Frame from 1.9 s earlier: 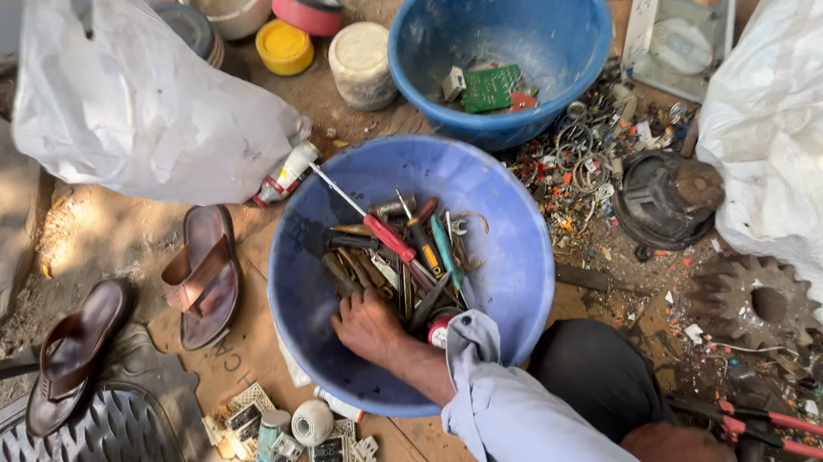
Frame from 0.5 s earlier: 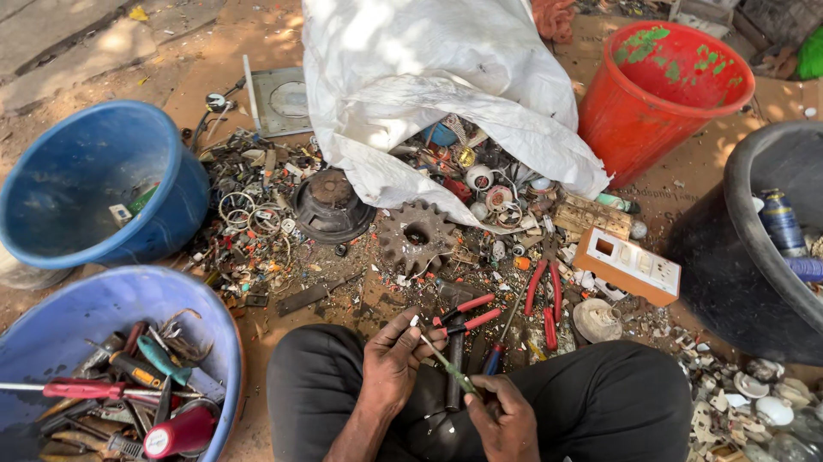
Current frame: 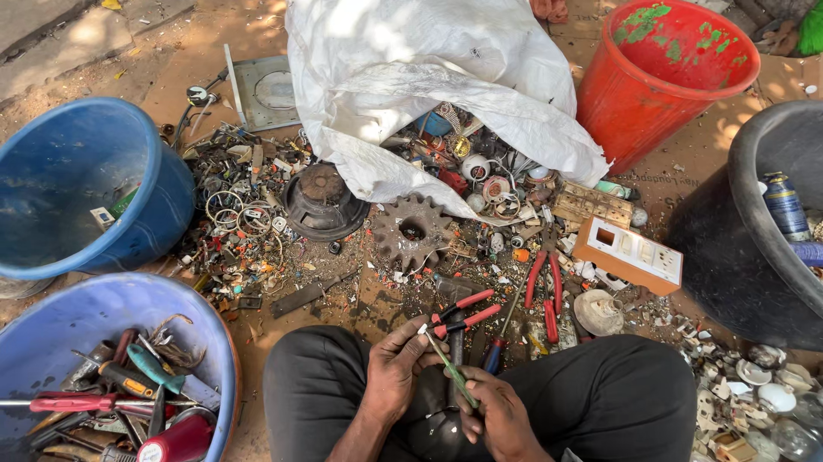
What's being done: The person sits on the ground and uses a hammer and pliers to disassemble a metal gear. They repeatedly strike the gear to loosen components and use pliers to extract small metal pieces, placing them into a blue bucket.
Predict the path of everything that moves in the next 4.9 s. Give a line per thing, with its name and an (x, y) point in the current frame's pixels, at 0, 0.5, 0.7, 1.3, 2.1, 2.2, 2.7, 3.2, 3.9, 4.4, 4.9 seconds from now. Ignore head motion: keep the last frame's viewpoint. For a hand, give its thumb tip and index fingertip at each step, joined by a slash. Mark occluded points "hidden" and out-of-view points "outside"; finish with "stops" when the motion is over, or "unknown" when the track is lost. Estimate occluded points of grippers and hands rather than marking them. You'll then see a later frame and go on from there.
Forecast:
right hand: (474, 384)/(450, 374) (466, 375)/(448, 379) (474, 372)/(460, 374) (470, 374)/(459, 377) (469, 374)/(460, 374) (466, 378)/(463, 367) (466, 382)/(460, 373) (462, 385)/(466, 368) (465, 381)/(471, 363) stops

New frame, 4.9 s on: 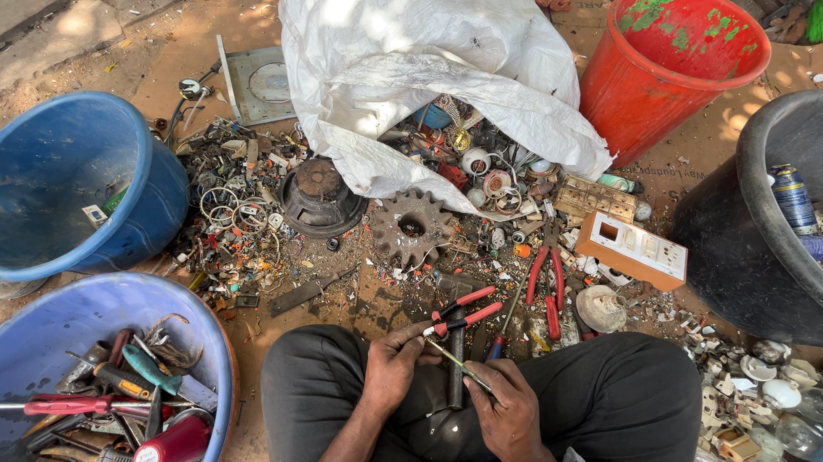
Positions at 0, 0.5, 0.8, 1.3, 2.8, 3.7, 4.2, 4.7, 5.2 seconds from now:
left hand: (417, 338)/(431, 326) (419, 340)/(434, 326) (423, 342)/(435, 326) (425, 340)/(436, 324) (427, 342)/(438, 324) (429, 344)/(440, 326) (430, 345)/(441, 327) (431, 346)/(444, 333) (440, 346)/(444, 341)

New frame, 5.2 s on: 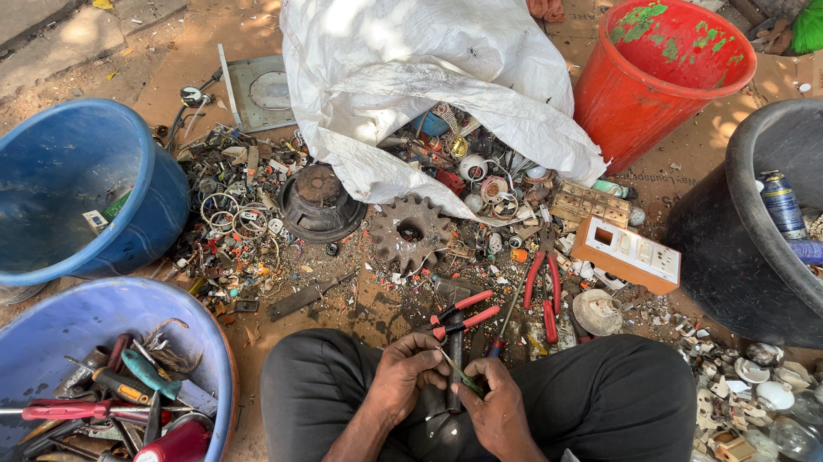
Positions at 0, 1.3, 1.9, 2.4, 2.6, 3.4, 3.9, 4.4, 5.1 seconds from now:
green-handled screwdriver: (463, 377) (457, 331) hidden hidden hidden (450, 323) (484, 336) (442, 366) (455, 348)
small white electrical part: hidden hidden hidden hidden hidden (390, 344) (341, 313) (331, 296) (324, 283)
red and black handled cutters: (459, 317) (457, 314) (422, 289) stops
left hand: (436, 349)/(439, 344) (391, 322)/(392, 318) (380, 319)/(383, 318) (380, 318)/(383, 317) (380, 318)/(383, 317) (380, 313)/(400, 322) (332, 290)/(344, 292) (307, 275)/(328, 276) (268, 286)/(305, 268)
right hand: (456, 387)/(468, 376) (459, 349)/(458, 339) (461, 329)/(465, 325) (453, 336)/(457, 326) (454, 331)/(461, 327) (446, 326)/(451, 322) (469, 345)/(476, 342) (461, 370)/(459, 370) (463, 362)/(467, 349)

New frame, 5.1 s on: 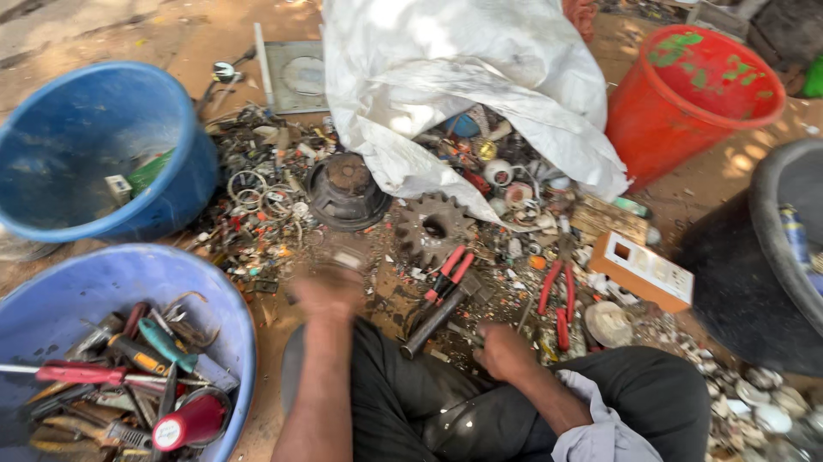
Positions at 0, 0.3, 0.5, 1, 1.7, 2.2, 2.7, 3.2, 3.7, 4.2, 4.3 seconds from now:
green-handled screwdriver: (468, 336) (512, 298) (538, 303) outside hidden hidden hidden (470, 276) (470, 276) hidden hidden
metal hammer: (442, 313) (442, 313) (442, 313) (454, 290) (487, 296) (486, 311) (486, 311) (488, 302) (505, 298) (477, 242) (457, 236)
small brass component: hidden hidden hidden hidden hidden hidden (408, 232) (425, 223) (425, 224) (427, 228) hidden
left hand: (295, 258)/(329, 245) (317, 243)/(342, 243) (325, 241)/(347, 244) (430, 306)/(415, 296) (466, 342)/(458, 315) (467, 282)/(461, 277) (415, 233)/(411, 225) (424, 233)/(420, 221) (414, 235)/(415, 220) (426, 241)/(419, 228) (420, 244)/(419, 238)
right hand: (473, 350)/(477, 338) (492, 309)/(486, 304) (516, 317)/(509, 308) outside (510, 262)/(514, 254) (486, 242)/(491, 236) (508, 325)/(506, 317) (491, 298)/(488, 288) (499, 280)/(494, 286) (471, 266)/(481, 255) (453, 258)/(461, 248)

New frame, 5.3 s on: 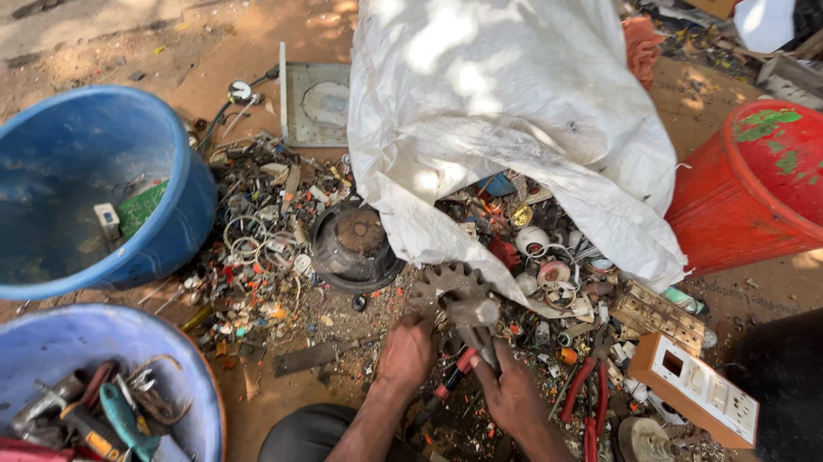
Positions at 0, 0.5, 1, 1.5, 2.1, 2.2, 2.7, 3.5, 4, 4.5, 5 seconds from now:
metal hammer: (477, 331) (470, 338) (469, 337) (479, 336) (469, 338) (473, 337) (494, 352) (494, 355) (455, 343) (489, 331) (475, 335)
left hand: (429, 332)/(430, 315) (434, 338)/(431, 310) (433, 329)/(430, 319) (433, 327)/(431, 317) (430, 324)/(431, 313) (431, 322)/(432, 310) (423, 317)/(427, 301) (388, 293)/(396, 293) (371, 302)/(372, 304) (424, 326)/(420, 321) (425, 322)/(423, 313)
right hand: (476, 362)/(482, 349) (468, 365)/(481, 352) (477, 364)/(483, 347) (476, 364)/(484, 344) (475, 362)/(485, 342) (474, 361)/(484, 345) (483, 360)/(480, 361) (483, 365)/(481, 363) (458, 368)/(471, 347) (479, 356)/(483, 350) (469, 363)/(479, 352)

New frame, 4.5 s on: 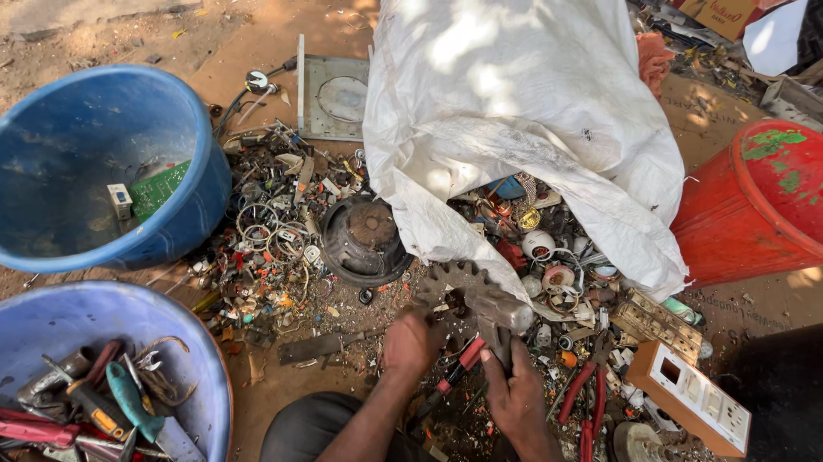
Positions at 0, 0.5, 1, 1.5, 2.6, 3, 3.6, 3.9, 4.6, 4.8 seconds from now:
metal hammer: (499, 330) (484, 333) (469, 330) (477, 339) (476, 327) (468, 327) (472, 337) (496, 339) (518, 388) (503, 398)
left hand: (433, 321)/(429, 317) (435, 318)/(433, 309) (432, 321)/(434, 311) (416, 306)/(425, 299) (380, 285)/(383, 286) (388, 287)/(387, 284) (399, 290)/(397, 288) (429, 311)/(440, 299) (433, 308)/(435, 303) (438, 311)/(443, 318)
right hand: (489, 354)/(492, 348) (478, 360)/(487, 351) (473, 356)/(484, 335) (474, 365)/(486, 345) (470, 353)/(485, 340) (476, 360)/(491, 347) (476, 357)/(490, 351) (491, 343)/(486, 348) (513, 381)/(501, 388) (489, 406)/(492, 411)

